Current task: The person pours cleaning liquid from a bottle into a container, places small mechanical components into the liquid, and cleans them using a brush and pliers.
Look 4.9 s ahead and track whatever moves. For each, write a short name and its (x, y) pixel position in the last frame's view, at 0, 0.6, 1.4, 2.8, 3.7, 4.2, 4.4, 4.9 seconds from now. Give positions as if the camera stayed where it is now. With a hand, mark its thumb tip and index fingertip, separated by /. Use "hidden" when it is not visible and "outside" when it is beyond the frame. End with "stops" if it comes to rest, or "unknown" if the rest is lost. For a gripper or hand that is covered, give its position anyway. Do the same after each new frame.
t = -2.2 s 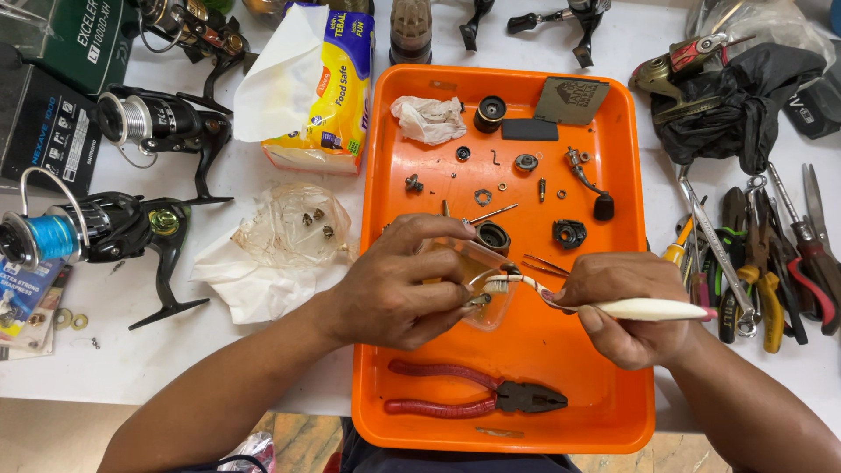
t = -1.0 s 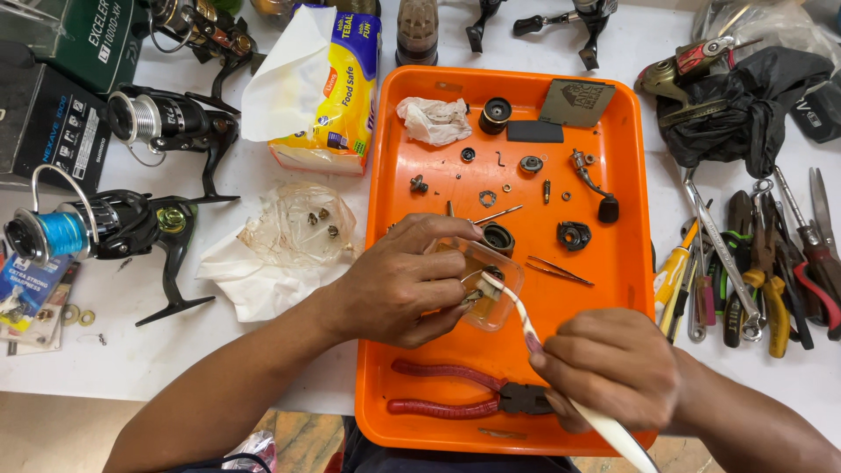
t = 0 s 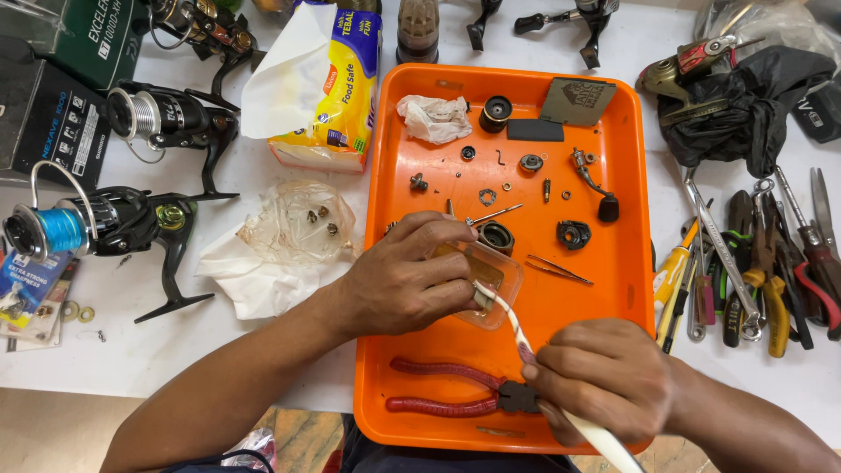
white and pink toothbrush: (549, 381) (542, 315) (553, 287) (535, 349) (526, 315) (526, 317) (524, 313) (510, 328)
curved metal reel bail wire: (478, 297) (489, 280) (485, 274) (456, 254) (463, 267) (447, 340) (448, 336) (455, 346)
left hand: (488, 292)/(452, 290) (490, 296)/(489, 286) (473, 275)/(475, 272) (444, 246)/(452, 248) (477, 281)/(484, 273) (481, 299)/(481, 302) (481, 297)/(480, 302) (494, 324)/(465, 309)
right hand: (543, 391)/(533, 368) (519, 315)/(511, 303) (525, 283)/(522, 283) (509, 340)/(514, 335) (497, 308)/(490, 294) (498, 311)/(487, 303) (498, 310)/(486, 300) (492, 315)/(488, 305)

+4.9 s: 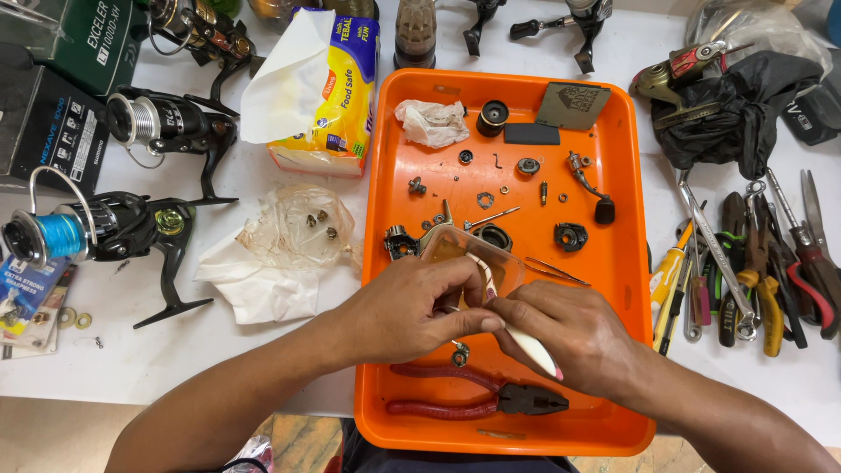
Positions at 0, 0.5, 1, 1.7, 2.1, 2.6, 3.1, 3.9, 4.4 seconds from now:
white and pink toothbrush: (513, 328) (511, 334) (541, 316) (531, 347) (548, 365) (554, 350) (556, 352) (597, 336) (575, 322)
curved metal reel bail wire: (457, 347) (446, 363) (463, 294) (466, 293) (468, 295) (466, 292) (468, 293) (448, 281) (445, 290)
left hand: (497, 325)/(467, 310) (493, 329)/(437, 334) (472, 316)/(462, 310) (467, 303)/(441, 309) (466, 305)/(448, 305) (465, 303)/(438, 306) (465, 302)/(441, 305) (463, 281)/(435, 290) (464, 272)/(442, 285)
right hand: (494, 316)/(490, 306) (488, 324)/(488, 311) (512, 320)/(510, 301) (515, 349)/(508, 337) (527, 363)/(517, 345) (530, 355)/(523, 341) (531, 350)/(520, 334) (563, 331)/(555, 316) (593, 388)/(544, 321)

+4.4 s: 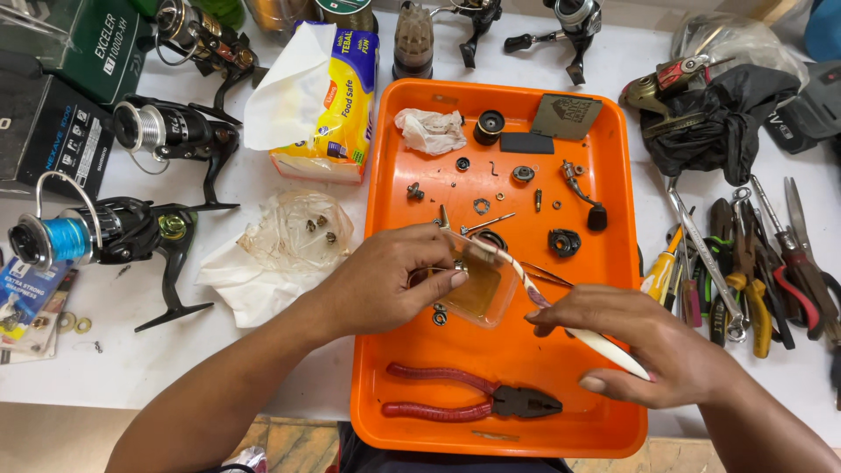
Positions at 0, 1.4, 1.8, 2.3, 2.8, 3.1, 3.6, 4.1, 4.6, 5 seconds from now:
white and pink toothbrush: (568, 322) (591, 294) (567, 295) (560, 291) stops
curved metal reel bail wire: (442, 292) (448, 341) (452, 330) (451, 321) (455, 311) (461, 307) (458, 310) (470, 311) (481, 327) (476, 289)
small red and black pliers: (782, 276) (782, 276) (782, 276) (782, 276) (782, 276) (800, 283) (797, 268) outside (600, 298) (573, 283)
small clear plastic container: (473, 279) (488, 291) stops
left hand: (461, 274)/(439, 288) (490, 310)/(467, 315) (488, 296)/(466, 300) (483, 285)/(470, 287) (473, 275)/(464, 276) (471, 273)/(465, 273) (472, 274)/(464, 275) (478, 285)/(472, 281) (479, 299)/(473, 297) (468, 277)/(462, 284)
right hand: (586, 385)/(538, 322) (606, 303)/(598, 290) (584, 304)/(584, 280) (678, 263)/(688, 250) (793, 237)/(790, 227) (798, 263)/(799, 268) (798, 285)/(813, 286) outside/(839, 200) (609, 314)/(611, 274) (588, 280)/(560, 253)

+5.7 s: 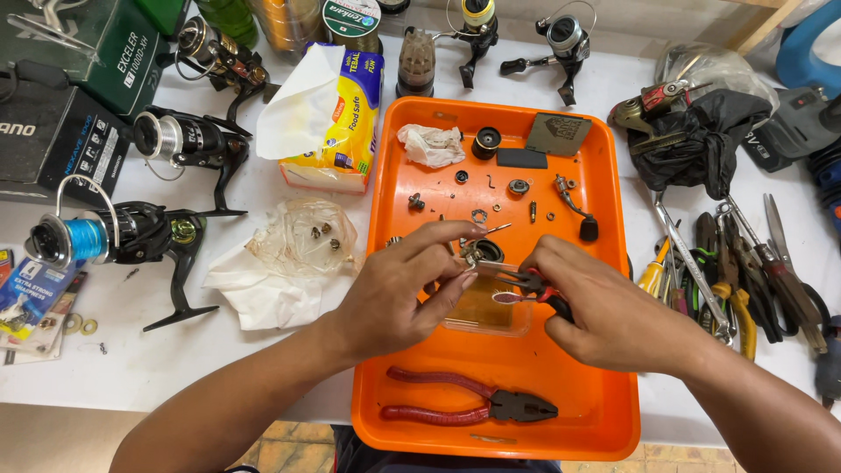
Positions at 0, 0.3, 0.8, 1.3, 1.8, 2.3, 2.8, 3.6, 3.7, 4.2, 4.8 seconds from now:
curved metal reel bail wire: (468, 259) (471, 262) (479, 274) (456, 273) (454, 280) (452, 281) (491, 294) (450, 235) (464, 223) (460, 224) (465, 239)
small red and black pliers: (536, 285) (527, 285) (524, 293) (541, 305) (544, 309) (546, 311) (537, 311) (527, 283) stops
left hand: (468, 278)/(457, 281) (469, 282)/(455, 288) (478, 294)/(460, 297) (484, 314)/(481, 232) (495, 330)/(490, 253) (500, 330)/(487, 256) (503, 324)/(478, 280) (478, 277)/(485, 272) (475, 272)/(487, 265) (473, 265)/(482, 277) (478, 275)/(483, 289)
right hand: (558, 314)/(532, 290) (550, 318)/(523, 297) (537, 323)/(532, 307) (557, 319)/(553, 311) (557, 322)/(555, 315) (559, 324)/(556, 318) (551, 326)/(548, 321) (535, 291)/(530, 292) (535, 282)/(531, 286) (527, 271)/(525, 280) (536, 274)/(532, 283)

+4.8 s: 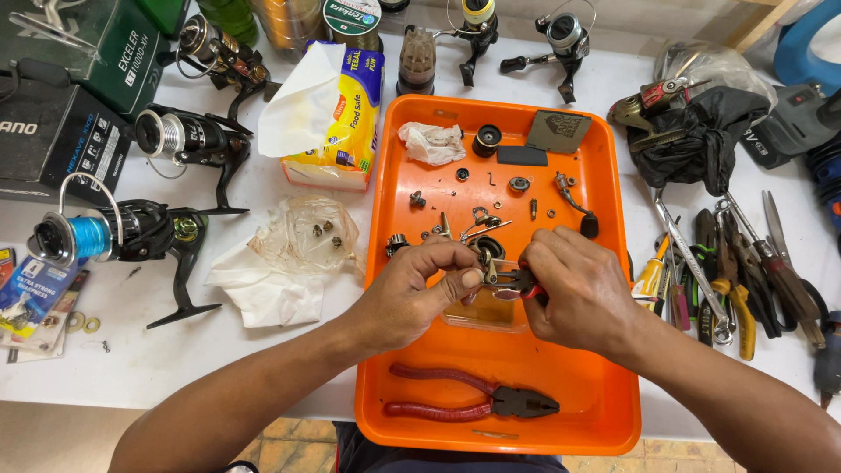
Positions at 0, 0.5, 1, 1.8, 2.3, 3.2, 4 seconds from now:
curved metal reel bail wire: (468, 236) (468, 246) (468, 250) (450, 269) (443, 268) (444, 273) (439, 282)
small red and black pliers: (526, 282) (531, 290) (535, 291) (534, 309) (531, 306) (536, 311) (532, 316)
left hand: (481, 271)/(487, 285) (497, 300)/(488, 304) (496, 295)/(481, 280) (497, 313)/(498, 283) (492, 307)/(494, 272) (496, 319)/(504, 300) (492, 318)/(489, 316)
right hand: (538, 271)/(534, 280) (536, 279)/(535, 289) (540, 289)/(535, 291) (542, 306)/(530, 309) (543, 310)/(527, 309) (542, 306)/(536, 312) (540, 317)/(532, 318)

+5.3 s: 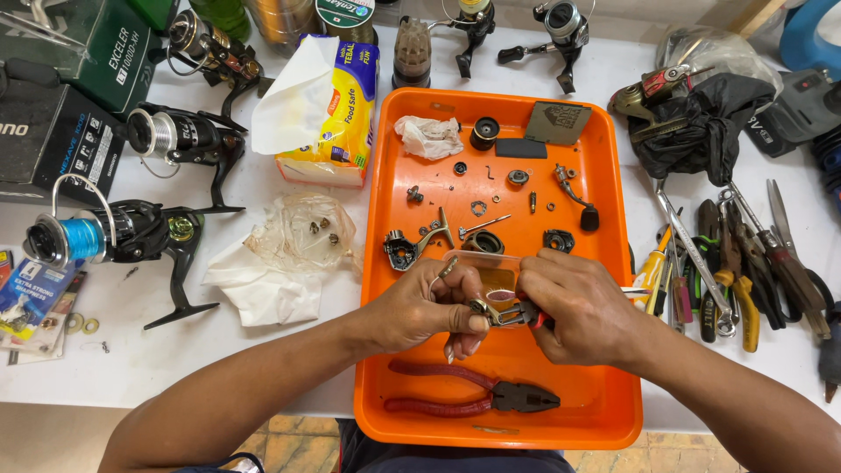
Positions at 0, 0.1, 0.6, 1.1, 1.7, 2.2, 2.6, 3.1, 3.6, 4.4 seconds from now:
curved metal reel bail wire: (439, 284) (439, 284) (432, 287) (433, 291) (429, 261) (445, 301) (442, 299) (425, 275) (421, 277) (454, 258)
small red and black pliers: (528, 314) (528, 314) (530, 311) (535, 314) (539, 264) (536, 279) (535, 278) (528, 274) (530, 273) (530, 283)
left hand: (488, 325)/(482, 322) (490, 324)/(483, 322) (489, 316)/(482, 316) (491, 317)/(484, 317) (480, 271)/(482, 288) (483, 278)/(488, 323) (482, 280)/(486, 324) (478, 277)/(476, 301) (471, 282)/(477, 273) (474, 270)/(459, 205)
right hand: (537, 301)/(534, 310) (538, 299)/(532, 307) (541, 309)/(533, 313) (548, 314)/(534, 314) (518, 268)/(484, 239) (493, 294)/(492, 286) (495, 297)/(499, 293) (491, 295)/(500, 294) (493, 293)/(501, 291) (497, 287)/(504, 279)

